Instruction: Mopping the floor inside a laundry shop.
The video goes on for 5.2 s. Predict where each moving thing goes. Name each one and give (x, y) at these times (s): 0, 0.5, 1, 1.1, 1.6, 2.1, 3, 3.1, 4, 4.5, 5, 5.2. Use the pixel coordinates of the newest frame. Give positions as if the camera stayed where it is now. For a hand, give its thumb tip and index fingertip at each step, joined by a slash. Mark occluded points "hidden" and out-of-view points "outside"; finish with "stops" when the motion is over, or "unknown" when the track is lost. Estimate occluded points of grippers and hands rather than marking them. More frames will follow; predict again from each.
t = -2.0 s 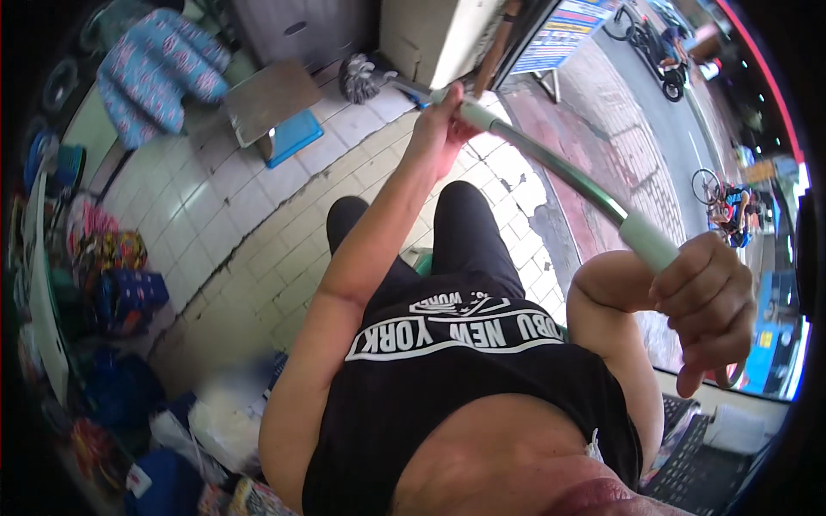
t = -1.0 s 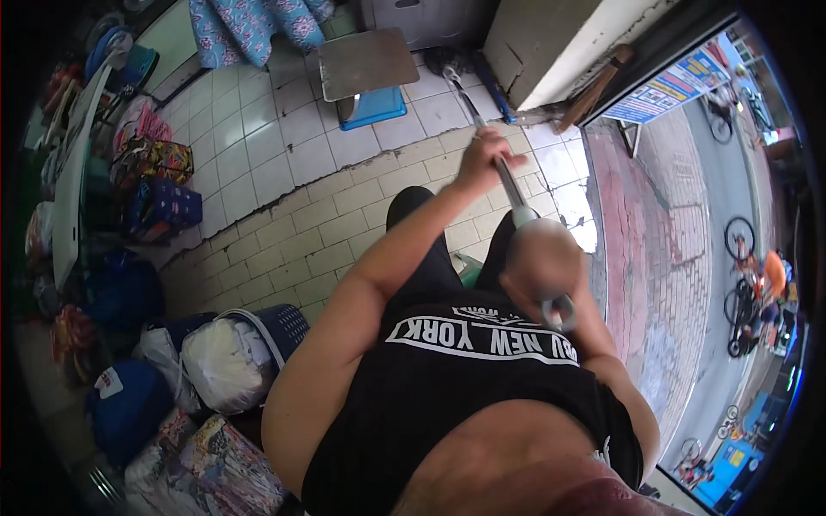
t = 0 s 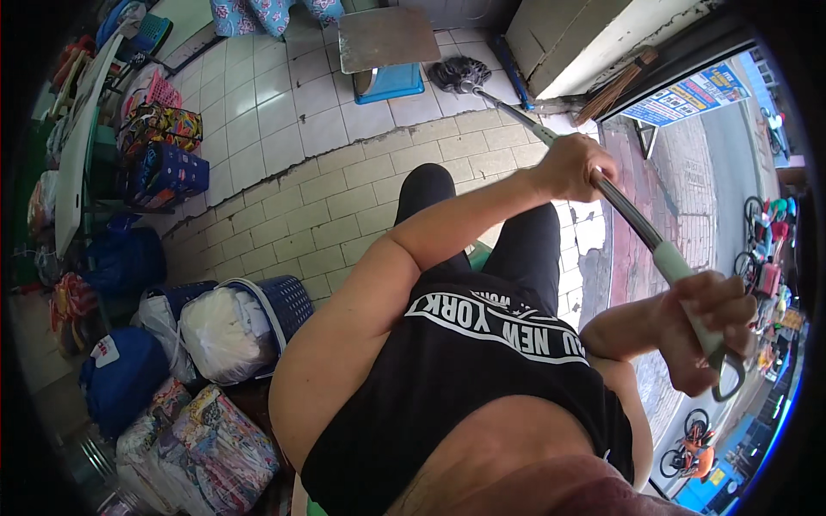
string mop with metal handle: (600, 183) (500, 128) (496, 126) (512, 142) (505, 127) (594, 192) (583, 189) (578, 177) (576, 168) (504, 140) (488, 137) (509, 138)
left hand: (614, 194)/(596, 180) (528, 144)/(511, 128) (522, 136)/(502, 122) (536, 152)/(514, 140) (527, 129)/(509, 118) (604, 198)/(580, 184) (587, 199)/(573, 182) (590, 185)/(575, 171) (595, 168)/(572, 163) (525, 152)/(507, 138) (512, 140)/(495, 131) (532, 138)/(512, 131)
right hand: (706, 389)/(729, 327) (498, 202)/(507, 206) (479, 191)/(491, 194) (502, 224)/(513, 226) (498, 191)/(504, 191) (690, 394)/(695, 355) (678, 416)/(686, 371) (683, 411)/(691, 367) (675, 364)/(688, 325) (476, 222)/(486, 225) (462, 217)/(469, 216) (495, 210)/(503, 214)

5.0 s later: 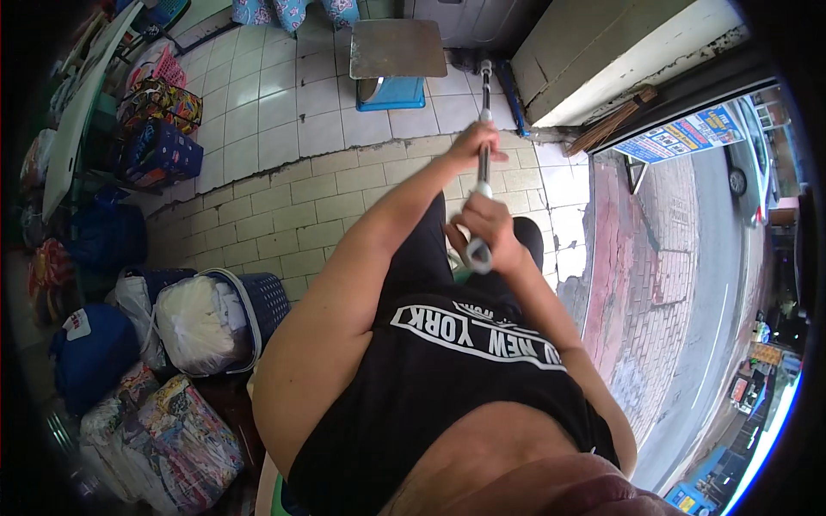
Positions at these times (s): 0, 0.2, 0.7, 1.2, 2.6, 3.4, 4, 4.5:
string mop with metal handle: (484, 155) (505, 158) (514, 191) (541, 173) (591, 225) (615, 257) (547, 144) (542, 183)
left hand: (505, 161)/(490, 151) (525, 161)/(507, 152) (534, 188)/(513, 181) (549, 171)/(537, 162) (582, 238)/(596, 222) (608, 273)/(612, 260) (560, 149)/(547, 139) (559, 180)/(538, 174)
right hand: (454, 229)/(461, 229) (488, 226)/(496, 230) (506, 297)/(523, 289) (594, 254)/(595, 250) (724, 480)/(725, 470) (701, 497)/(714, 484) (590, 226)/(600, 234) (586, 376)/(599, 343)

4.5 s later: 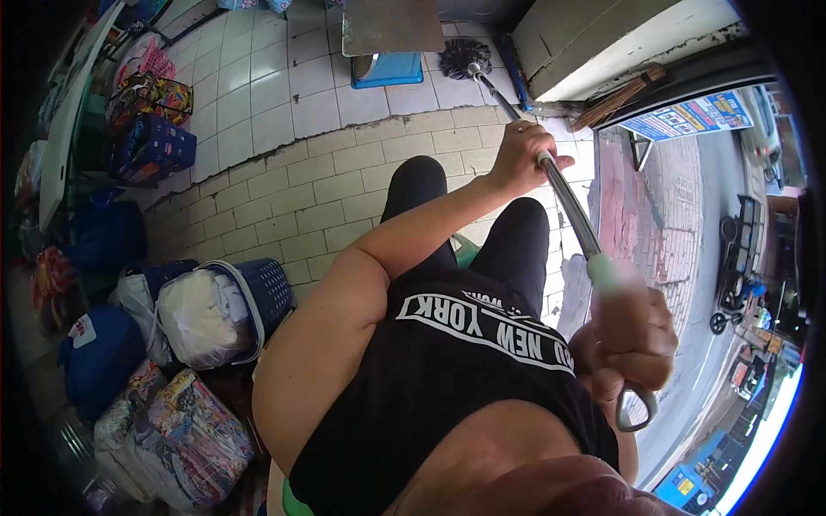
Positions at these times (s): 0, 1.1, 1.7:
string mop with metal handle: (550, 168) (501, 127) (514, 153)
left hand: (567, 162)/(544, 155) (524, 124)/(514, 113) (524, 150)/(518, 136)
right hand: (593, 381)/(607, 346) (486, 226)/(507, 225) (497, 280)/(521, 277)

